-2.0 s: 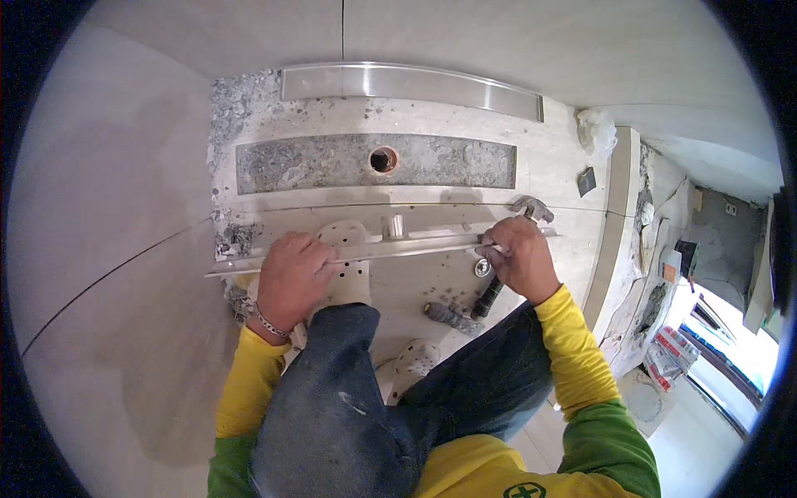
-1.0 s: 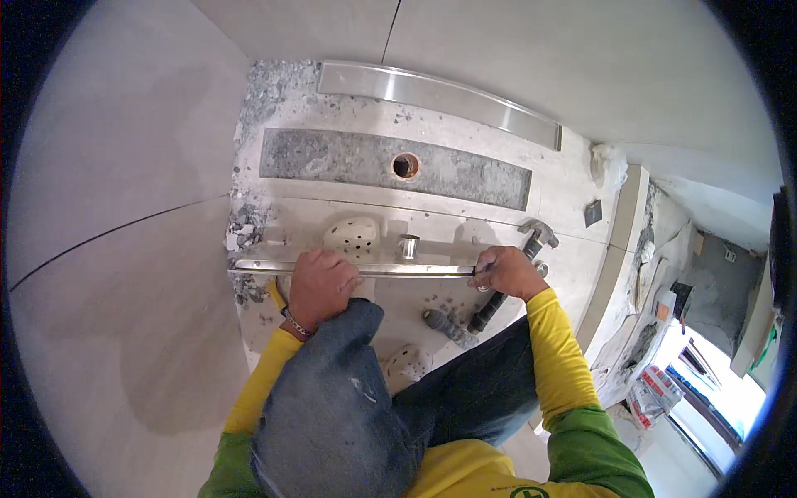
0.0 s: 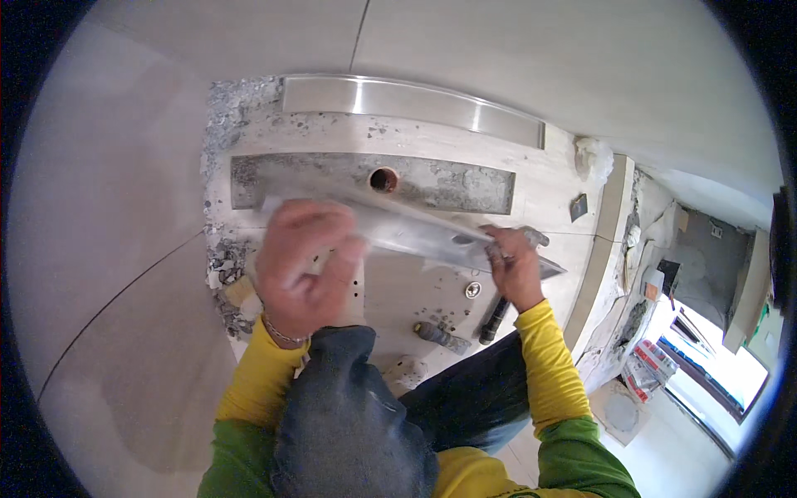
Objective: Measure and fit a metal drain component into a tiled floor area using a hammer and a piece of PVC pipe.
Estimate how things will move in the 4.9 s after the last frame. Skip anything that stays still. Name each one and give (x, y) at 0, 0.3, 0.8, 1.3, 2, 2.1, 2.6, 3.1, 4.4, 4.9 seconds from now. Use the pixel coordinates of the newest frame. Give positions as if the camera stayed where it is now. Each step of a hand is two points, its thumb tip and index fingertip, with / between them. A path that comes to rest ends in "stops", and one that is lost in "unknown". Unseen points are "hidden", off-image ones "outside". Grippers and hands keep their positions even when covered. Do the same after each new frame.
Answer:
steel drain channel with outlet: (417, 234) (540, 222) (555, 254) (558, 264) (556, 238) stops
claw hammer with black handle: (502, 306) (502, 306) (502, 306) (502, 306) (493, 306) (499, 300) (475, 308) (389, 310) (410, 220) (393, 225)
short white PVC pipe: hidden hidden hidden hidden (285, 332) (285, 332) (178, 299) (351, 218) (368, 226) (364, 225)
left hand: (357, 231)/(356, 216) (378, 185)/(381, 174) (378, 187)/(381, 182) (374, 181)/(377, 170) (249, 297)/(245, 298) (280, 329)/(266, 330) (221, 285)/(209, 263) (350, 202)/(362, 199) (368, 189)/(380, 221) (375, 189)/(378, 216)
right hand: (489, 250)/(487, 230) (557, 247)/(561, 240) (555, 275)/(553, 275) (555, 280)/(561, 275) (519, 245)/(535, 245) (514, 244)/(530, 246) (532, 208)/(531, 214) (469, 201)/(465, 215) (399, 170)/(402, 155) (394, 164)/(410, 170)

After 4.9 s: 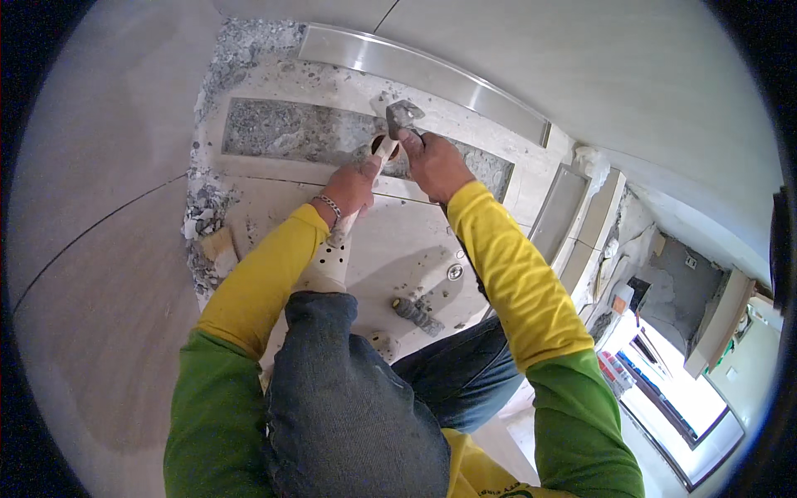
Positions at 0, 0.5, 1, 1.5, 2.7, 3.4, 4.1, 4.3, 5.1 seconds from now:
claw hammer with black handle: (436, 181) (449, 169) (450, 193) (440, 187) (445, 190) (457, 224) (423, 204) (426, 207) (441, 214)
short white PVC pipe: (361, 189) (364, 189) (365, 184) (367, 189) (374, 190) (351, 178) (352, 167) (354, 161) (352, 152)
left hand: (380, 154)/(376, 182) (372, 151)/(375, 187) (368, 149)/(374, 184) (377, 151)/(382, 185) (382, 154)/(381, 185) (366, 154)/(359, 177) (379, 151)/(350, 171) (379, 148)/(345, 172) (377, 146)/(341, 164)
right hand: (410, 130)/(421, 141) (426, 119)/(429, 125) (431, 138)/(435, 154) (412, 129)/(425, 143) (418, 129)/(430, 143) (466, 163)/(449, 183) (423, 152)/(426, 172) (427, 150)/(429, 158) (455, 156)/(445, 192)

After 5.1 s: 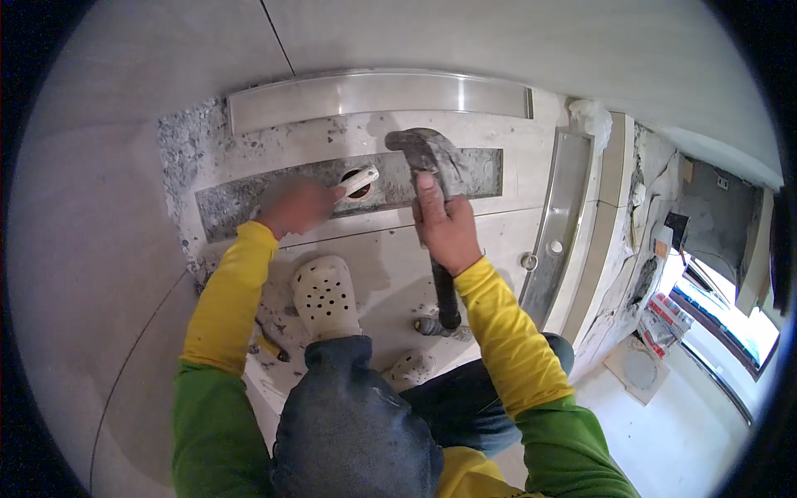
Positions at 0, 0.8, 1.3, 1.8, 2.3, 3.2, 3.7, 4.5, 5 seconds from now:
claw hammer with black handle: (437, 227) (447, 259) (440, 252) (440, 259) (523, 328) (505, 344) (502, 332) (498, 334) (497, 338)
short white PVC pipe: (324, 199) (328, 198) (315, 179) (414, 253) (503, 328) (491, 340) (488, 329) (483, 332) (479, 339)
left hand: (344, 186)/(318, 213) (348, 188)/(320, 204) (332, 160)/(317, 182) (418, 245)/(416, 244) (368, 178)/(358, 181) (355, 167)/(353, 184) (361, 180)/(351, 193) (346, 172)/(340, 169) (337, 169)/(333, 168)
right hand: (418, 179)/(423, 216) (433, 210)/(434, 238) (428, 201)/(428, 232) (425, 221)/(433, 221) (528, 290)/(537, 273) (510, 305)/(517, 291) (504, 290)/(510, 277) (496, 294)/(502, 279) (489, 302)/(497, 286)

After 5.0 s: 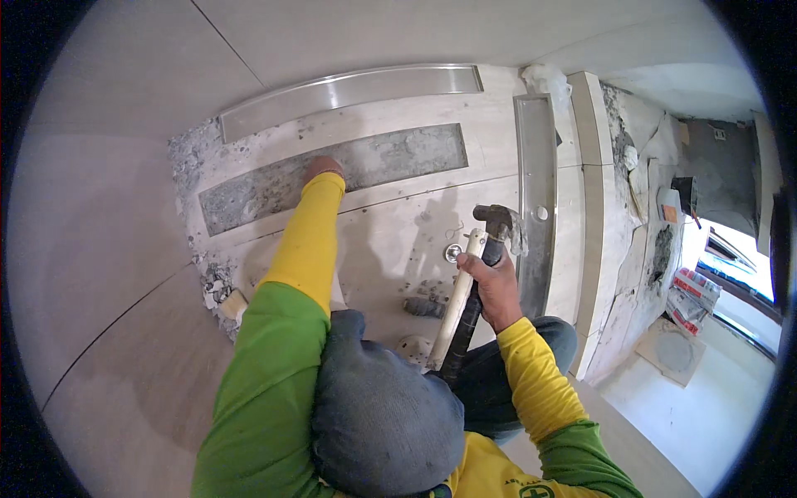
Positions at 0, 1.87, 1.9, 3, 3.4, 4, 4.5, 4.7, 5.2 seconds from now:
claw hammer with black handle: (476, 296) (378, 204) (378, 204) (393, 218) (395, 219) (391, 213) (380, 213) (390, 218) (383, 209)
short white PVC pipe: (457, 299) (305, 196) (304, 196) (305, 204) (297, 190) (304, 192) (304, 193) (303, 194) (297, 187)
left hand: (326, 175)/(323, 176) (301, 193)/(300, 217) (301, 192)/(301, 215) (314, 194)/(302, 205) (310, 186)/(294, 194) (304, 187)/(292, 204) (308, 184)/(298, 200) (309, 185)/(299, 196) (301, 182)/(287, 192)
right hand: (458, 256)/(469, 244) (350, 157)/(361, 189) (348, 157)/(360, 187) (353, 168)/(371, 175) (365, 157)/(379, 186) (369, 159)/(378, 193) (347, 171)/(359, 177) (358, 180)/(356, 168) (356, 159)/(368, 186)

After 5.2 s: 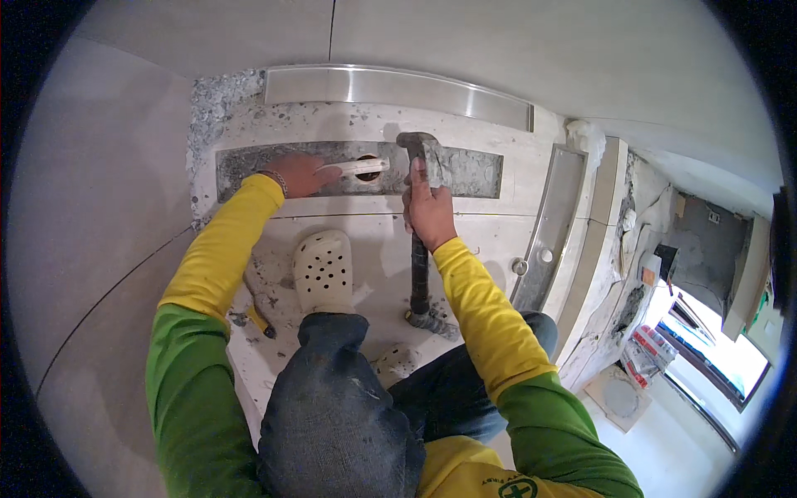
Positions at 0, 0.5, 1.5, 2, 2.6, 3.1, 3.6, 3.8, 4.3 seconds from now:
claw hammer with black handle: (420, 222) (412, 225) (426, 243) (425, 215) (419, 232) (418, 224) (418, 208) (415, 209) (412, 238)
left hand: (338, 168)/(315, 173) (336, 168)/(308, 170) (347, 162)/(319, 174) (331, 169)/(308, 192) (346, 179)/(323, 200) (323, 181)/(301, 200) (340, 176)/(318, 191) (340, 175)/(317, 184) (342, 172)/(314, 182)
right hand: (407, 164)/(408, 193) (405, 180)/(401, 180) (435, 179)/(420, 208) (408, 165)/(407, 178) (397, 180)/(398, 179) (403, 177)/(405, 189) (405, 174)/(400, 176) (401, 176)/(401, 188) (387, 186)/(400, 197)

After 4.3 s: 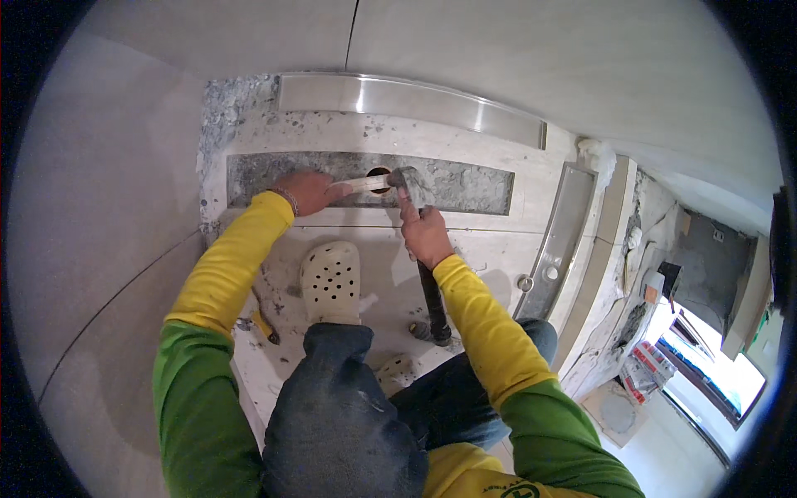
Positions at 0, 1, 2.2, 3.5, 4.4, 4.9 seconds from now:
claw hammer with black handle: (422, 253) (430, 237) (422, 242) (458, 321) (417, 245) (411, 244)
left hand: (356, 183)/(326, 190) (358, 184)/(330, 196) (352, 173)/(321, 175) (332, 186)/(301, 195) stops
right hand: (400, 199)/(413, 211) (418, 190)/(414, 201) (419, 191)/(413, 202) (458, 254)/(447, 274) (411, 194)/(401, 199) (403, 188)/(399, 207)

